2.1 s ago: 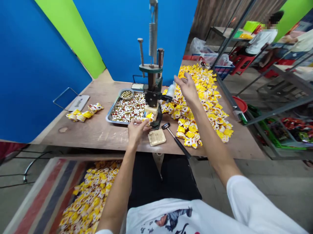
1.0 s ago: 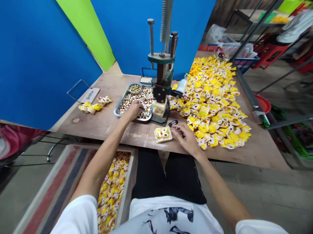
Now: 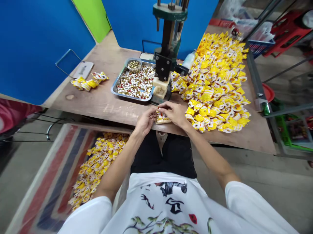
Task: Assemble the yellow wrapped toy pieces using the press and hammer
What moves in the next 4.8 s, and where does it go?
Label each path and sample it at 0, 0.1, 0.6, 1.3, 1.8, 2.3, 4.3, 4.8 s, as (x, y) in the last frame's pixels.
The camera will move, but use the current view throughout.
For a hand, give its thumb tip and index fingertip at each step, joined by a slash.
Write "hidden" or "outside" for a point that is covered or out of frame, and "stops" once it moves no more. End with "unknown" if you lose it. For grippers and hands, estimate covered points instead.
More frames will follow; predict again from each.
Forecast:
yellow cat toy piece: (162, 116) (162, 116) (162, 115) (163, 114) (162, 114) (150, 108) hidden hidden
small black-handled hammer: (183, 120) (183, 120) (183, 120) (178, 106) (183, 102) (181, 122) stops
press lever with white-wrapped handle: (188, 62) (188, 62) (188, 62) (188, 62) (188, 62) (188, 62) hidden (175, 87)
left hand: (157, 107)/(156, 109) (159, 107)/(157, 110) (158, 109)/(156, 108) (157, 109)/(155, 110) (158, 110)/(153, 111) (146, 109)/(142, 103) (162, 94)/(158, 90) (161, 97)/(154, 93)
right hand: (158, 108)/(157, 107) (159, 109)/(157, 108) (158, 111)/(157, 109) (178, 113)/(176, 107) (181, 113)/(178, 100) (186, 103)/(186, 99) unknown

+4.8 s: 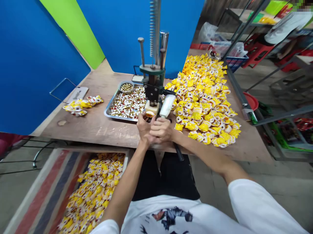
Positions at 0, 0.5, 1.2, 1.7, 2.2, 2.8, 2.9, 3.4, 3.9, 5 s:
yellow cat toy piece: (148, 116) (148, 115) (156, 134) stops
small black-handled hammer: (178, 151) (178, 151) (178, 151) (178, 151) (178, 151) (178, 151) (178, 151) (178, 151) (173, 139) (166, 145)
press lever with white-wrapped handle: (167, 107) (174, 85) stops
left hand: (154, 116)/(148, 113) (152, 117)/(143, 117) (152, 129)/(146, 132) (135, 112)/(137, 113) (137, 110)/(136, 110) (152, 127)/(150, 130) (153, 129)/(150, 132) (151, 130)/(152, 130) (151, 130)/(150, 130) (156, 139)/(152, 130)

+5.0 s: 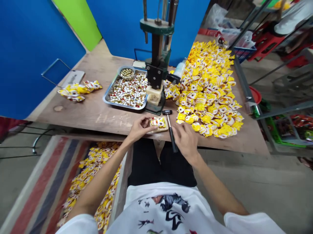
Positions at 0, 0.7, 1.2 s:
yellow cat toy piece: (158, 123) (80, 98) (80, 98)
yellow cat toy piece: hidden (179, 116) (158, 114)
left hand: (157, 128)/(153, 120) (90, 103)/(74, 99) (155, 118)/(152, 119)
right hand: (174, 128)/(174, 123) (178, 120)/(180, 117) (164, 121)/(162, 115)

